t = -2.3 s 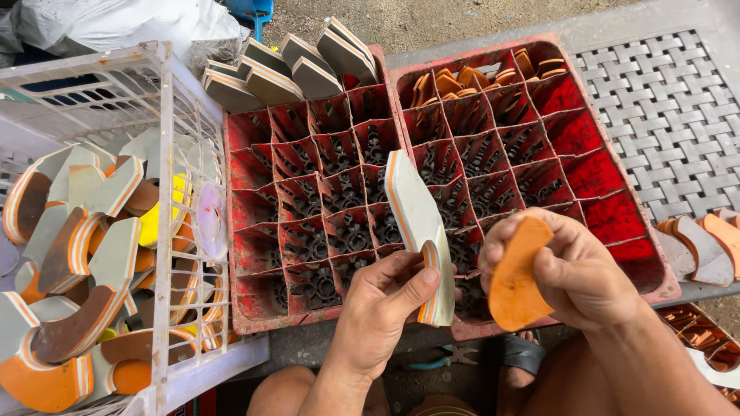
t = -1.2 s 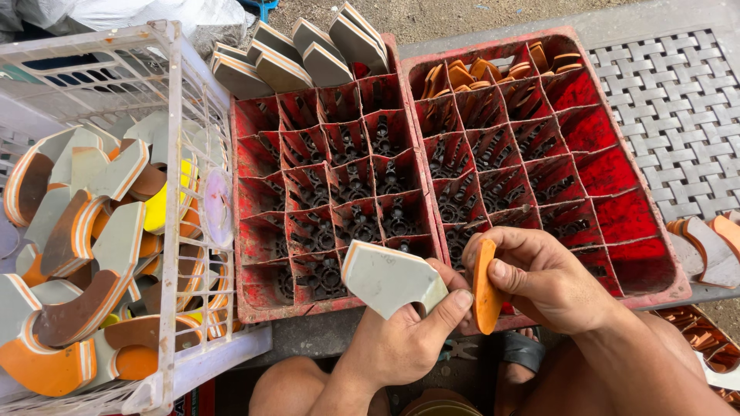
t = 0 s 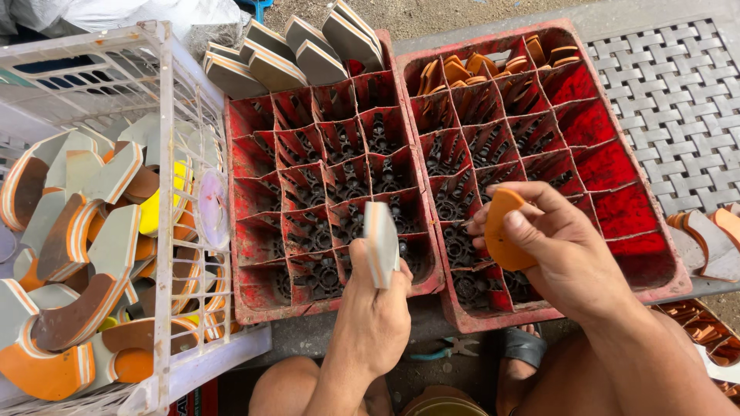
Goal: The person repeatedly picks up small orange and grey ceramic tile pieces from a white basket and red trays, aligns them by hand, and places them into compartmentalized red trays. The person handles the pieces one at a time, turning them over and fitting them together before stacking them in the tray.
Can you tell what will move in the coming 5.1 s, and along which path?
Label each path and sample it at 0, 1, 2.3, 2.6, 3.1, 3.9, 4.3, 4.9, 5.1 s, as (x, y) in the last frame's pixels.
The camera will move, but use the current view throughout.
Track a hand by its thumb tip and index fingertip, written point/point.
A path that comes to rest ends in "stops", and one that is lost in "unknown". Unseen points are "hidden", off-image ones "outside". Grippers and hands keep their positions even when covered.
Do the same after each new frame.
grey layered knife-shaped piece: (380, 245) (444, 243) (450, 240) (434, 235) (433, 237) (444, 247) (454, 249) (485, 216) (494, 207)
orange curved handle piece: (508, 230) (463, 286) (463, 296) (452, 277) (451, 279) (456, 293) (466, 313) (476, 269) (479, 265)
left hand: (391, 269)/(386, 260) (452, 277)/(453, 241) (462, 293)/(455, 237) (453, 288)/(448, 231) (451, 288)/(444, 229) (451, 295)/(452, 233) (469, 319)/(467, 244) (472, 299)/(471, 264) (492, 320)/(468, 251)
right hand: (512, 217)/(497, 194) (462, 268)/(455, 245) (459, 276)/(455, 235) (461, 345)/(449, 218) (460, 342)/(446, 225) (459, 351)/(452, 229) (470, 301)/(446, 277) (507, 249)/(515, 244) (510, 249)/(521, 240)

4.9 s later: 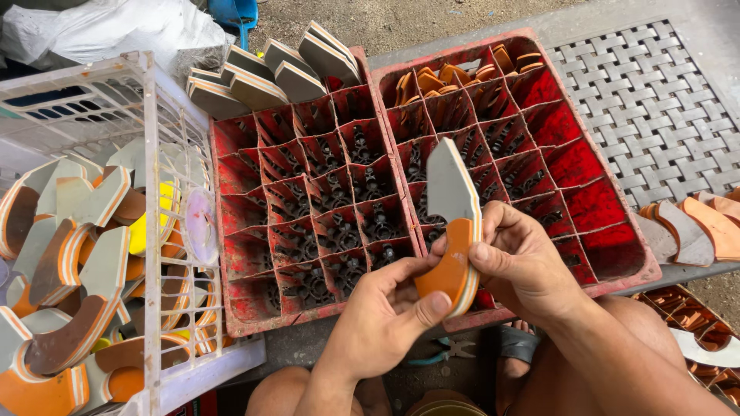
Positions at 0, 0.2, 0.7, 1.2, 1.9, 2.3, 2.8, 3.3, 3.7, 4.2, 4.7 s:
grey layered knife-shaped piece: (456, 214) (463, 205) (458, 209) (469, 214) (449, 212) (449, 211) (446, 211) (448, 214) (441, 211) (462, 217) (488, 274)
orange curved handle piece: (450, 266) (453, 261) (445, 264) (451, 276) (450, 268) (450, 268) (448, 266) (452, 273) (451, 265) (452, 265) (463, 297)
left hand: (444, 294)/(447, 261) (465, 313)/(442, 248) (467, 328)/(432, 248) (470, 320)/(445, 248) (465, 304)/(429, 252) (468, 307)/(429, 253) (462, 297)/(429, 246) (468, 309)/(433, 255) (465, 298)/(429, 253) (443, 281)/(432, 256) (467, 321)/(474, 297)
right hand: (476, 245)/(485, 239) (480, 245)/(492, 236) (468, 251)/(485, 247) (475, 274)/(494, 265) (467, 256)/(472, 233) (467, 258)/(475, 233) (467, 256)/(467, 235) (480, 244)/(469, 234) (457, 263)/(456, 234) (467, 254)/(457, 214) (492, 290)/(449, 257)

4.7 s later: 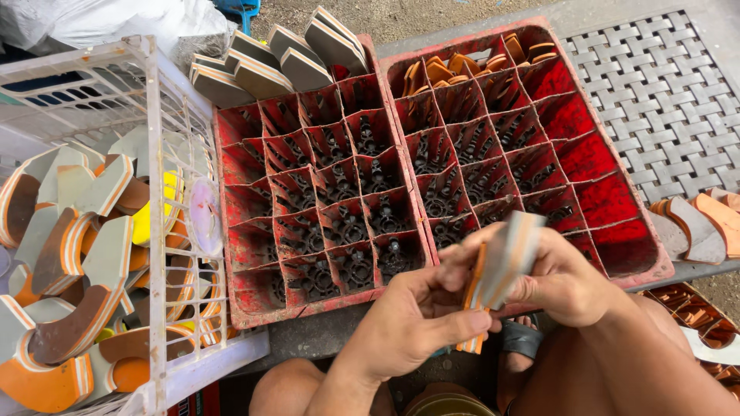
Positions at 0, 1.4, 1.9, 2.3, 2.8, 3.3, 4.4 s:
grey layered knife-shaped piece: (499, 272) (470, 316) (466, 240) (449, 198) (508, 283) (504, 275) (7, 280)
orange curved handle piece: (474, 295) (465, 360) (433, 284) (430, 247) (487, 317) (488, 338) hidden
left hand: (478, 319)/(484, 295) (449, 266)/(484, 273) (388, 240)/(453, 242) (419, 280)/(429, 249) (475, 319)/(484, 306) (521, 368)/(505, 286) (294, 62)/(298, 49)
right hand: (504, 288)/(459, 254) (558, 254)/(465, 286) (532, 205)/(445, 211) (454, 240)/(458, 224) (512, 313)/(492, 287) (505, 337)/(487, 307) (495, 202)/(505, 199)

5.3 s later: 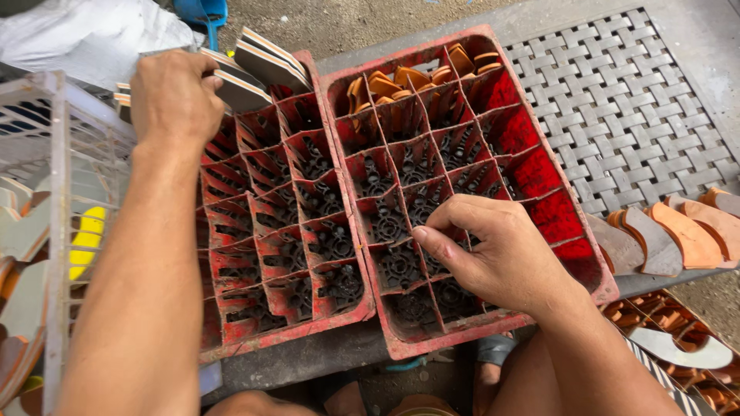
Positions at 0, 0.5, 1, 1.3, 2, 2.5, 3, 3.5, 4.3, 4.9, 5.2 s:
grey layered knife-shaped piece: (239, 90) (251, 95) (250, 89) (230, 72) (330, 245) (291, 269) (273, 283) (285, 228) (271, 233) (285, 237) (291, 238)
left hand: (216, 75)/(215, 62) (253, 91)/(232, 73) (251, 85)/(227, 65) (213, 48)/(183, 36) (227, 298)/(255, 217) (273, 296)/(337, 267) (233, 325)/(316, 288) (263, 245)/(298, 239) (246, 241)/(289, 233) (264, 241)/(301, 238) (273, 243)/(307, 247)
right hand: (420, 234)/(431, 232) (420, 239)/(431, 238) (380, 276)/(382, 250) (351, 335)/(352, 304) (358, 315)/(368, 239) (378, 298)/(356, 262) (361, 319)/(351, 303) (372, 112)/(362, 102) (386, 62)/(377, 65) (437, 63)/(435, 58) (449, 66)/(434, 66)

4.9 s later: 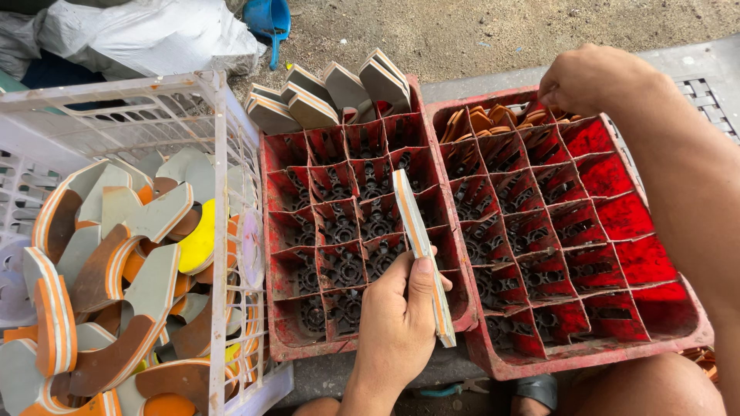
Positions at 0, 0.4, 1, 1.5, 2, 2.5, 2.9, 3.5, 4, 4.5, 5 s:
grey layered knife-shaped piece: (421, 252) (427, 254) (435, 257) (424, 253) (431, 262) (479, 283) (486, 293) (494, 294) (499, 292) (501, 287) (492, 277)
orange curved handle piece: hidden hidden (534, 107) (592, 90) (537, 268) (517, 334) (551, 300) (517, 343) (515, 341) (516, 330) (514, 330)
left hand: (427, 256)/(445, 256) (434, 258)/(449, 266) (441, 261)/(455, 274) (429, 261)/(451, 261) (444, 281)/(463, 267) (496, 307)/(504, 272) (502, 317)/(511, 283) (508, 321)/(519, 293) (513, 324)/(522, 306) (527, 342)/(526, 291) (520, 337)/(518, 285)
right hand: (550, 102)/(544, 97) (556, 105)/(536, 103) (552, 93)/(539, 86) (640, 35)/(612, 45) (526, 247)/(528, 236) (516, 319)/(505, 280) (546, 286)/(541, 249) (516, 328)/(512, 284) (515, 325)/(513, 282) (517, 312)/(513, 275) (508, 330)/(503, 260)

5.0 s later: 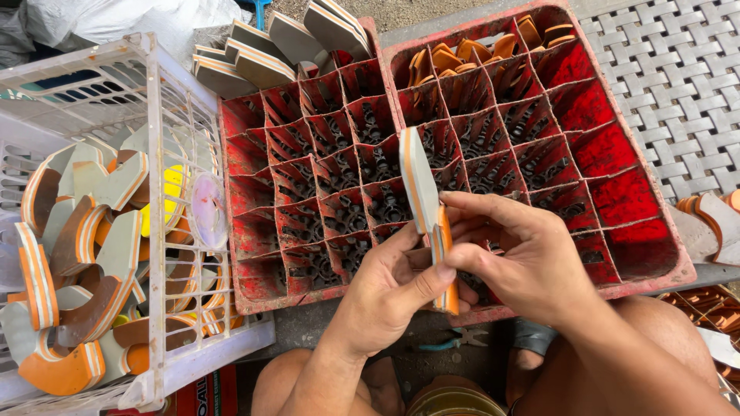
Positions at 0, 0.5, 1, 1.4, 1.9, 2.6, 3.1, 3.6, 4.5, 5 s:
grey layered knife-shaped piece: (425, 210) (409, 206) (406, 213) (404, 269) (400, 256) (445, 192) (466, 184) (480, 173) (489, 231) (356, 169)
orange curved handle piece: (449, 261) (434, 254) (431, 261) (438, 272) (440, 282) (458, 257) (452, 246) (445, 219) (444, 280) (355, 202)
left hand: (447, 265)/(457, 218) (434, 263)/(451, 218) (431, 269)/(446, 218) (445, 297)/(412, 189) (443, 302)/(426, 191) (449, 276)/(456, 255) (485, 297)/(454, 234) (464, 248)/(435, 200) (460, 295)/(456, 266) (365, 205)/(373, 188)
right hand: (442, 262)/(441, 194) (440, 316)/(430, 202) (435, 320)/(424, 208) (442, 280)/(443, 224) (440, 282)/(434, 250) (468, 234)/(482, 232) (471, 226)/(490, 226) (462, 222)/(479, 211) (469, 297)/(448, 258) (516, 36)/(504, 28)

